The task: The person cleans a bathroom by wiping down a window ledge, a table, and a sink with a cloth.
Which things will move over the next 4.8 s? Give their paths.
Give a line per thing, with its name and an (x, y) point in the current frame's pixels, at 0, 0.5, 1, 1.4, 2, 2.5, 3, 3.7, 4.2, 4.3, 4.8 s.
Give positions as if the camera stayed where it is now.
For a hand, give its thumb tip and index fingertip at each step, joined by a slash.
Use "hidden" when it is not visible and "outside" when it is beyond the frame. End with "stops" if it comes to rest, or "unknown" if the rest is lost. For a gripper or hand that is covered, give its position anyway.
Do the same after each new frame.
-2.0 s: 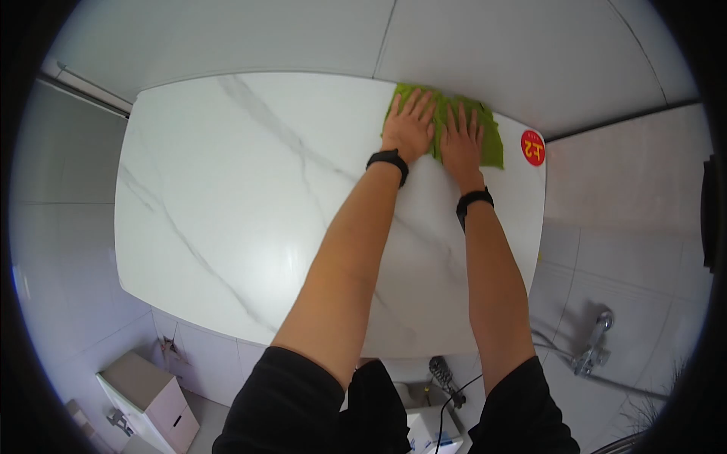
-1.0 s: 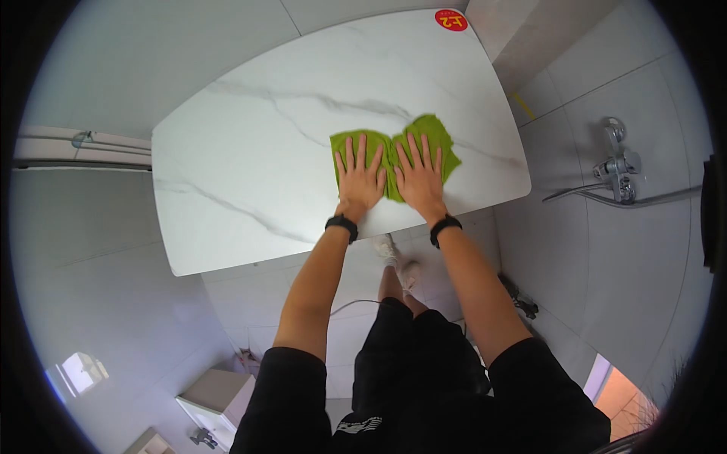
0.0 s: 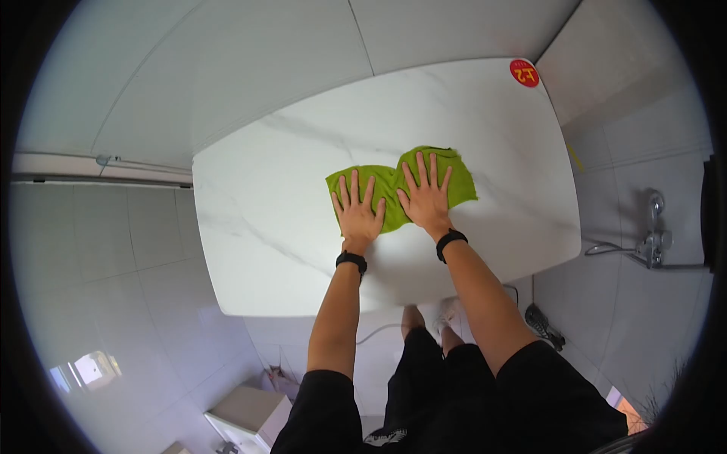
green cloth: (395, 193) (367, 121) (364, 107) (365, 106) (363, 147) (336, 234) (301, 241) (281, 161) (276, 113) (276, 108) (281, 105)
left hand: (382, 199)/(371, 176) (358, 126)/(353, 105) (354, 110)/(351, 92) (355, 109)/(351, 92) (356, 153)/(350, 131) (330, 240)/(327, 218) (300, 252)/(295, 234) (274, 170)/(274, 156) (271, 122)/(271, 111) (271, 116)/(271, 105) (272, 112)/(273, 96)

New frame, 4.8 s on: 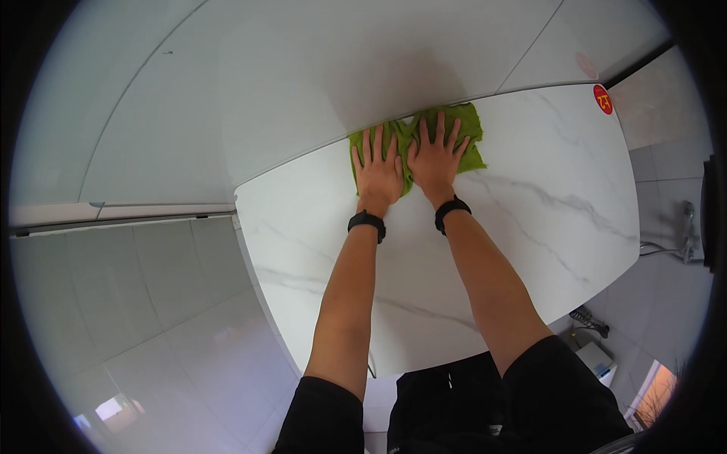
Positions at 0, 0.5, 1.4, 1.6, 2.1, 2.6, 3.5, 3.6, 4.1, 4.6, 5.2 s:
green cloth: (410, 151) (409, 152) (294, 196) (278, 207) (279, 227) (262, 237) (278, 233) (279, 234) (278, 224) (270, 233) (265, 240)
left hand: (397, 159)/(392, 136) (397, 159)/(391, 138) (283, 201)/(272, 182) (267, 209)/(255, 192) (271, 232)/(259, 213) (257, 256)/(248, 235) (269, 241)/(263, 219) unknown
right hand: (416, 141)/(425, 118) (413, 142)/(418, 119) (299, 194)/(296, 171) (276, 208)/(271, 187) (280, 229)/(275, 207) (260, 243)/(255, 220) (284, 231)/(282, 207) (286, 231)/(283, 207) (283, 227)/(278, 204) (274, 235)/(268, 211) (270, 244)/(263, 219)

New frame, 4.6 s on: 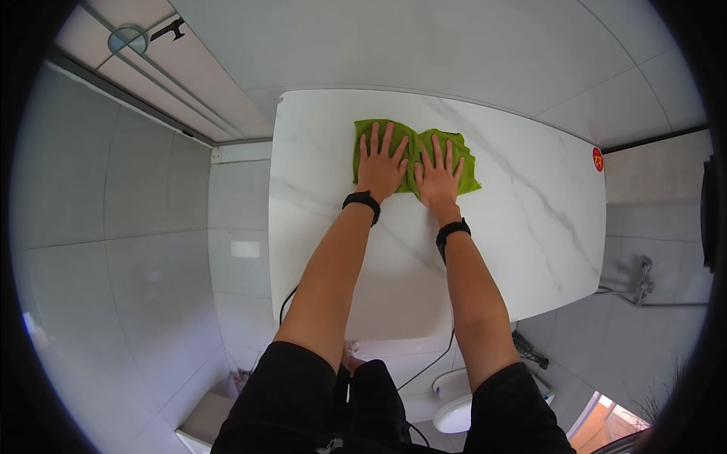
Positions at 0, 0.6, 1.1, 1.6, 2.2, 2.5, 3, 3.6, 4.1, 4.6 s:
green cloth: (413, 160) (414, 164) (412, 164) (412, 163) (425, 230) (443, 297) (431, 373) (352, 445) (358, 439) (372, 431)
left hand: (406, 159)/(407, 136) (403, 166)/(405, 143) (405, 164)/(406, 141) (403, 163)/(404, 141) (417, 235)/(416, 213) (432, 310)/(437, 295) (462, 397)/(464, 391) outside outside outside
right hand: (418, 164)/(423, 143) (417, 169)/(423, 146) (418, 162)/(424, 140) (417, 163)/(422, 142) (428, 233)/(435, 211) (449, 307)/(455, 290) (433, 363)/(429, 357) (354, 443)/(345, 440) (358, 438)/(351, 434) (368, 432)/(361, 428)

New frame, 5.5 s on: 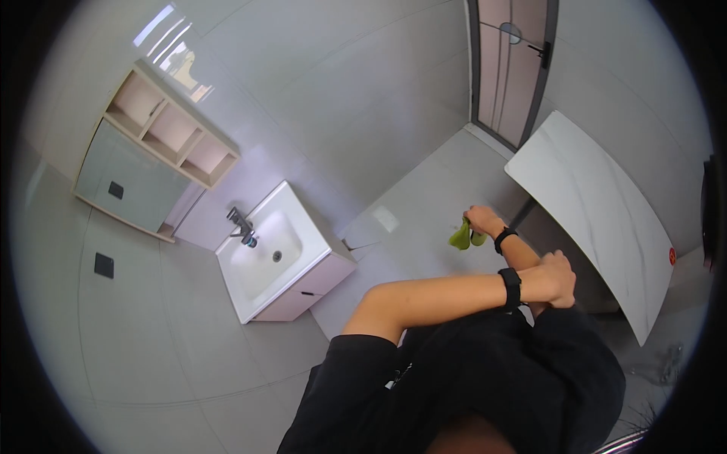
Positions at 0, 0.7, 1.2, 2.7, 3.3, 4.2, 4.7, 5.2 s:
green cloth: (466, 234) (428, 229) (392, 222) (299, 218) (313, 248) (300, 260) (277, 282) (256, 302)
left hand: (562, 298)/(556, 289) (543, 283)/(532, 271) (482, 220)/(479, 216) (301, 239)/(296, 241) (298, 280)/(300, 282) (292, 270)/(281, 275) (270, 286)/(258, 290) (250, 305)/(238, 306)
right hand: (472, 224)/(470, 221) (427, 218)/(427, 216) (382, 215)/(380, 211) (307, 201)/(301, 199) (320, 211)/(321, 211) (315, 244)/(308, 244) (295, 271)/(287, 269) (275, 292)/(265, 287)

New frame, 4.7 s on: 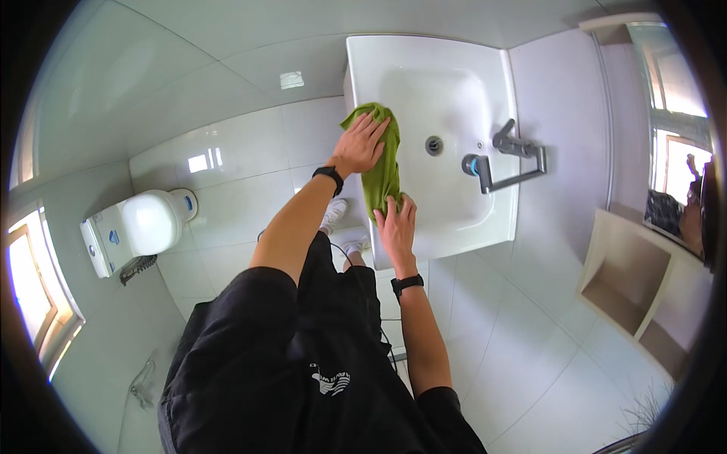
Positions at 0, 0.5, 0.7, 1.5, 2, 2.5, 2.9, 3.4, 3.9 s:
green cloth: (381, 165) (371, 94) (371, 93) (377, 171) (405, 265) (422, 263) (467, 245) (488, 229) (488, 227)
left hand: (383, 144)/(388, 117) (373, 75)/(382, 52) (372, 73)/(382, 51) (373, 176)/(375, 154) (390, 281)/(403, 266) (402, 275)/(427, 266) (438, 264)/(454, 244) (465, 253)/(477, 232) (468, 256)/(479, 231)
right hand: (378, 211)/(391, 196) (370, 143)/(390, 127) (372, 142)/(389, 125) (375, 196)/(391, 177) (432, 272)/(441, 261) (465, 262)/(467, 261) (483, 239)/(496, 228) (493, 217)/(506, 204) (494, 214)/(506, 199)

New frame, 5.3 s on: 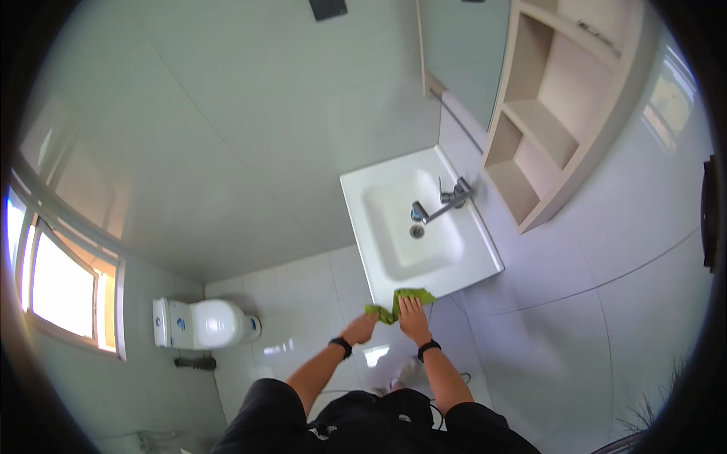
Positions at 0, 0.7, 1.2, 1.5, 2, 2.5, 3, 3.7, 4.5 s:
green cloth: (396, 306) (315, 306) (184, 339) (164, 348) (142, 349) (140, 332) (120, 352) (107, 354) (99, 322)
left hand: (368, 327)/(377, 313) (267, 309)/(268, 305) (167, 345)/(164, 344) (163, 379)/(161, 379) (134, 370)/(132, 374) (131, 360)/(131, 360) (120, 379)/(121, 381) (110, 381)/(112, 380) (102, 346)/(102, 347)
right hand: (399, 313)/(401, 295) (372, 306)/(370, 302) (200, 297)/(196, 297) (175, 311)/(172, 309) (148, 300)/(146, 302) (148, 294)/(147, 295) (124, 315)/(123, 316) (105, 321)/(103, 321) (99, 301)/(97, 300)

